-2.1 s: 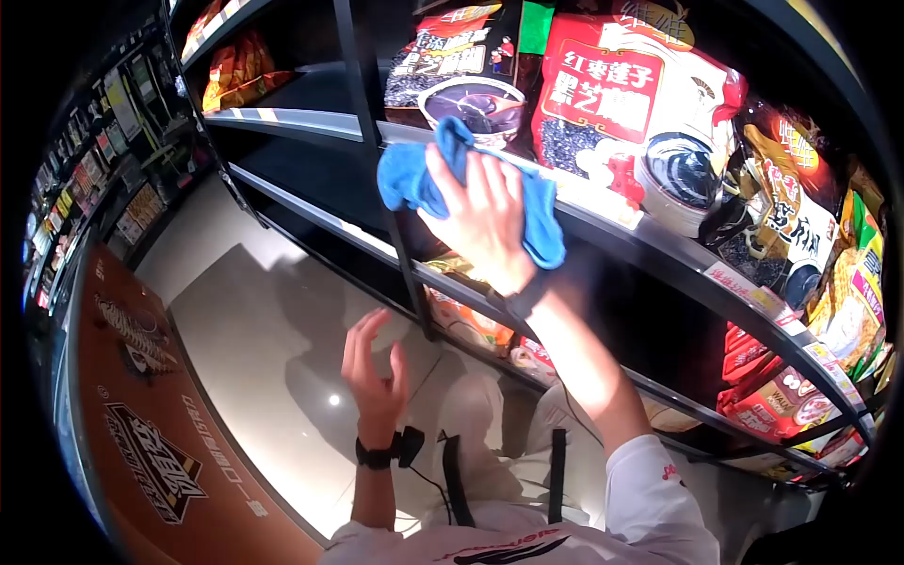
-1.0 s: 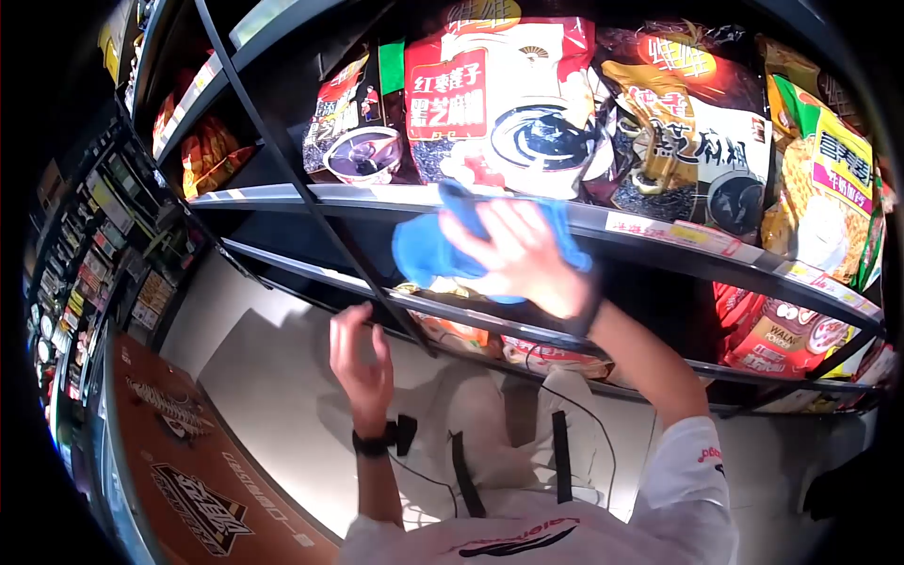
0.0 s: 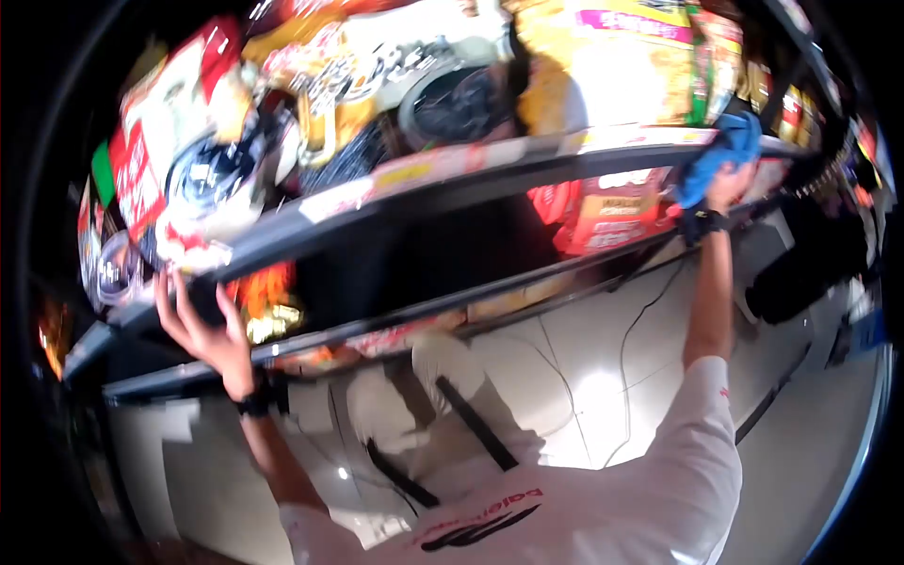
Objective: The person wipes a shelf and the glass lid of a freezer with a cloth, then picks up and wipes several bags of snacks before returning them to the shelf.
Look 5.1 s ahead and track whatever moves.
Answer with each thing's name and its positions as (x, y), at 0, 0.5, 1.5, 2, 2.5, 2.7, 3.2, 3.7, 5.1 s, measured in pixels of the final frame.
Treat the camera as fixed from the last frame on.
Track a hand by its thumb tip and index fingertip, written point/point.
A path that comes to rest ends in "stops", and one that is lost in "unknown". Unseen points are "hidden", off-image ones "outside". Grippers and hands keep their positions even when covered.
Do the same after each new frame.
blue cloth: (720, 155) (725, 156) (650, 274) (652, 264) (622, 288) (580, 297) (476, 337) (398, 361) (234, 390)
left hand: (212, 286)/(174, 267) (222, 285)/(187, 275) (438, 313)/(420, 310) (436, 299)/(417, 300) (437, 303)/(418, 303) (436, 300)/(418, 301) (373, 346)/(369, 347) (337, 369)/(323, 343) (252, 390)/(223, 382)
right hand: (726, 154)/(751, 152) (740, 145)/(759, 140) (663, 257)/(665, 249) (662, 239)/(676, 230) (624, 264)/(635, 249) (576, 279)/(588, 262) (466, 328)/(476, 298) (390, 359)/(389, 332) (224, 383)/(235, 371)

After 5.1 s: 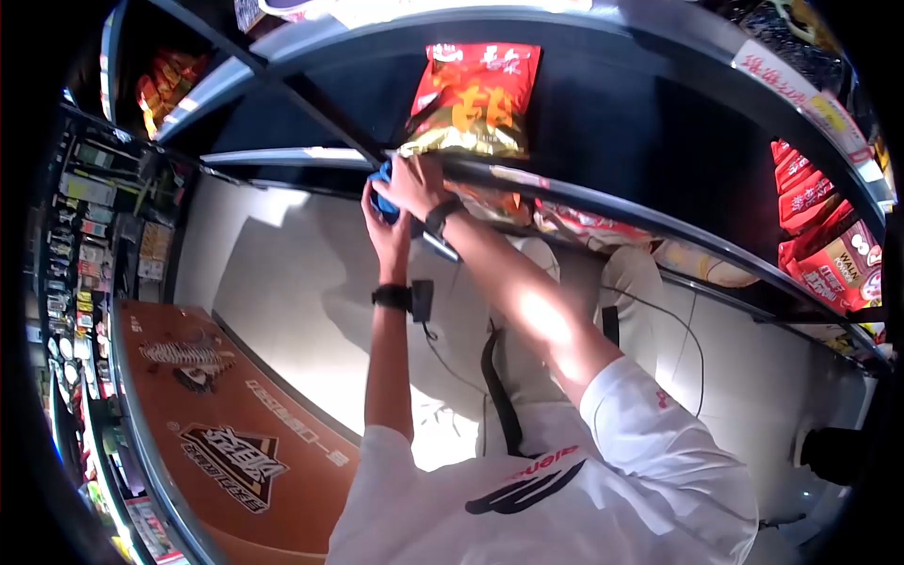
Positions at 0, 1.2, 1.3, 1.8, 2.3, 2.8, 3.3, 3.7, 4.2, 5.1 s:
blue cloth: (384, 194) (574, 231) (636, 248) (515, 217) (386, 191) (513, 214) (691, 291) (454, 238) (379, 180) (342, 149)
left hand: (409, 202)/(374, 180) (584, 254)/(562, 205) (636, 271)/(627, 218) (530, 229)/(505, 193) (399, 196)/(379, 178) (526, 231)/(502, 196) (680, 308)/(663, 247) (454, 254)/(440, 226) (375, 177)/(363, 175) (341, 152)/(335, 145)
right hand: (376, 181)/(397, 173) (570, 231)/(575, 208) (634, 245)/(641, 228) (511, 218)/(520, 179) (378, 185)/(388, 154) (506, 216)/(506, 182) (708, 273)/(720, 254) (599, 207)/(601, 177) (627, 171)/(632, 154) (630, 172)/(635, 161)

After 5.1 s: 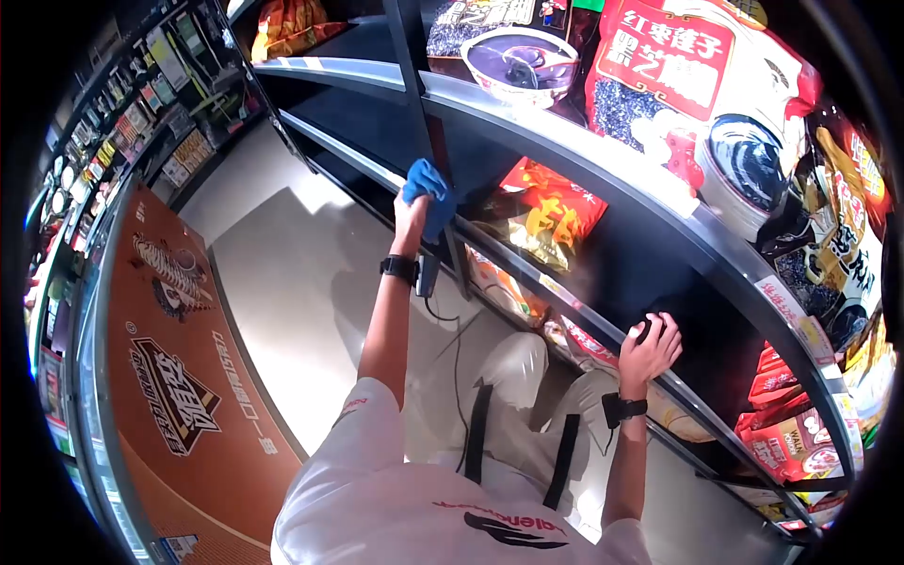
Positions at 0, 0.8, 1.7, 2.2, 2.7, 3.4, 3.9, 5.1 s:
blue cloth: (429, 195) (422, 161) (438, 235) (447, 261) (445, 263) (464, 319) (477, 303) (510, 330)
left hand: (428, 197)/(424, 187) (427, 167)/(413, 152) (435, 233)/(436, 233) (447, 255)/(448, 255) (442, 253)/(454, 259) (462, 311)/(458, 310) (484, 306)/(472, 288) (510, 336)/(506, 322)

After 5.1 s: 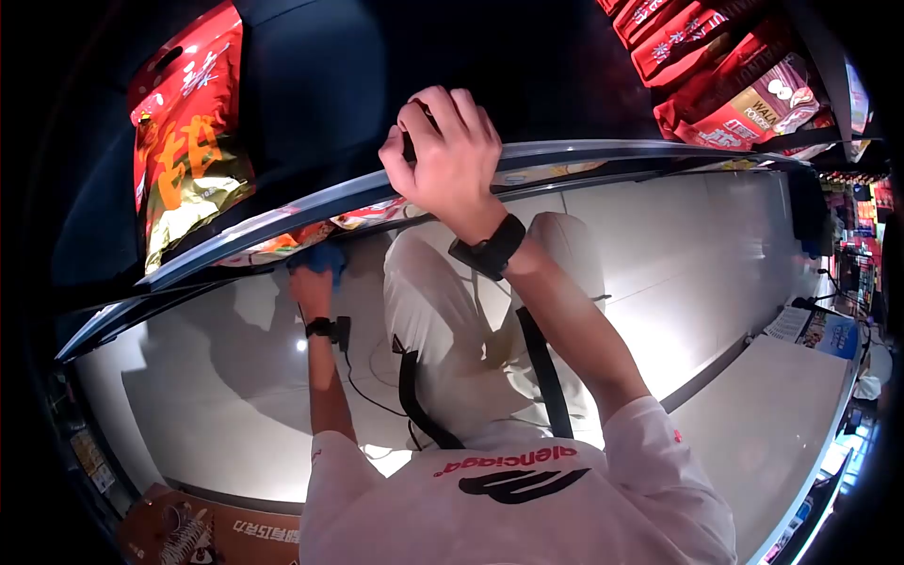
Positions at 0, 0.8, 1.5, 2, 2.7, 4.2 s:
blue cloth: (319, 261) (343, 144) (500, 67) (603, 44) (586, 36) (572, 29)
left hand: (325, 266)/(309, 259) (376, 198)/(282, 127) (432, 137)/(420, 147) (430, 147)/(420, 141) (430, 155)/(423, 157) (342, 183)/(327, 192)
right hand: (401, 130)/(410, 129) (454, 100)/(457, 27) (498, 117)/(462, 28) (595, 48)/(603, 32) (576, 16)/outside (563, 1)/outside

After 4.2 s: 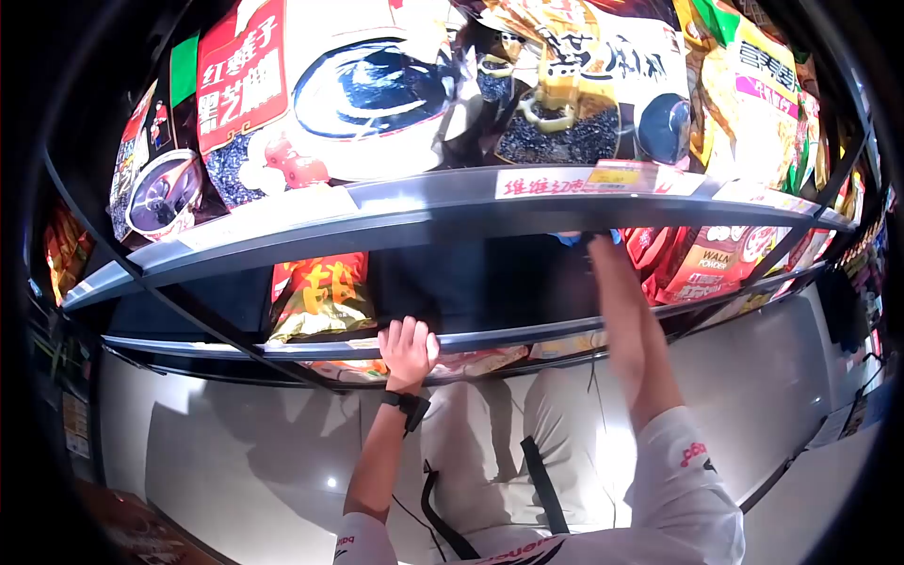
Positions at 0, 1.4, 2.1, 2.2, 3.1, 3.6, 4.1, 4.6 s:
blue cloth: (579, 236) (533, 275) (466, 305) (506, 296) (682, 268) outside hidden hidden
left hand: (431, 334)/(421, 336) (426, 335)/(418, 338) (428, 336)/(418, 339) (429, 337)/(419, 339) (432, 352)/(416, 335) unknown
right hand: (572, 215)/(554, 195) (552, 288)/(523, 262) (481, 317)/(456, 293) (519, 302)/(500, 277) (688, 287)/(725, 254) outside/(673, 499) unknown

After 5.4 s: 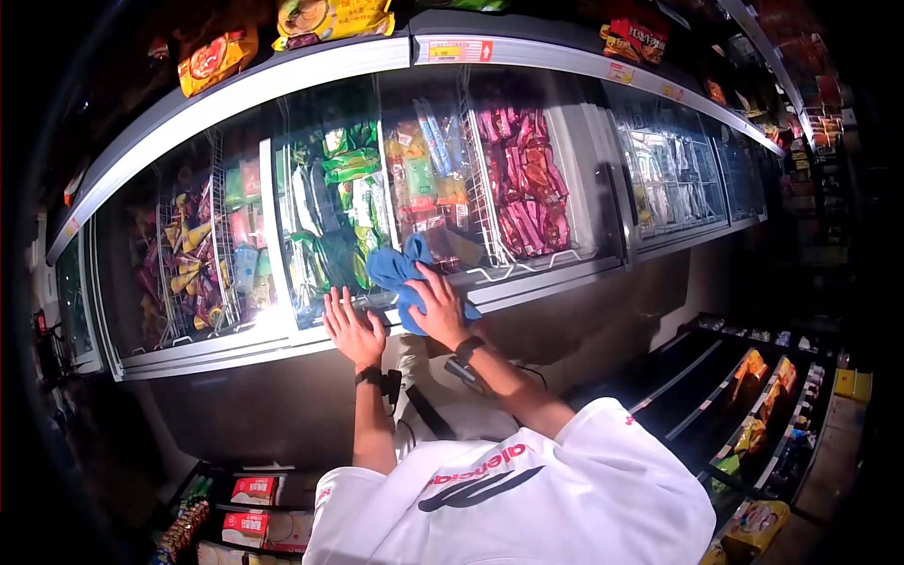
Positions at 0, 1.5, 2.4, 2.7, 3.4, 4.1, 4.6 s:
blue cloth: (414, 282) (658, 230) (706, 223) (729, 214) (706, 213) (680, 168) (645, 166)
left hand: (369, 312)/(344, 288) (601, 233)/(588, 218) (675, 222)/(673, 207) (667, 225)/(659, 220) stops
right hand: (417, 305)/(411, 283) (651, 245)/(654, 228) (708, 235)/(710, 225) (731, 225)/(732, 217) (714, 221)/(710, 211) (686, 186)/(681, 172) (649, 180)/(644, 170)

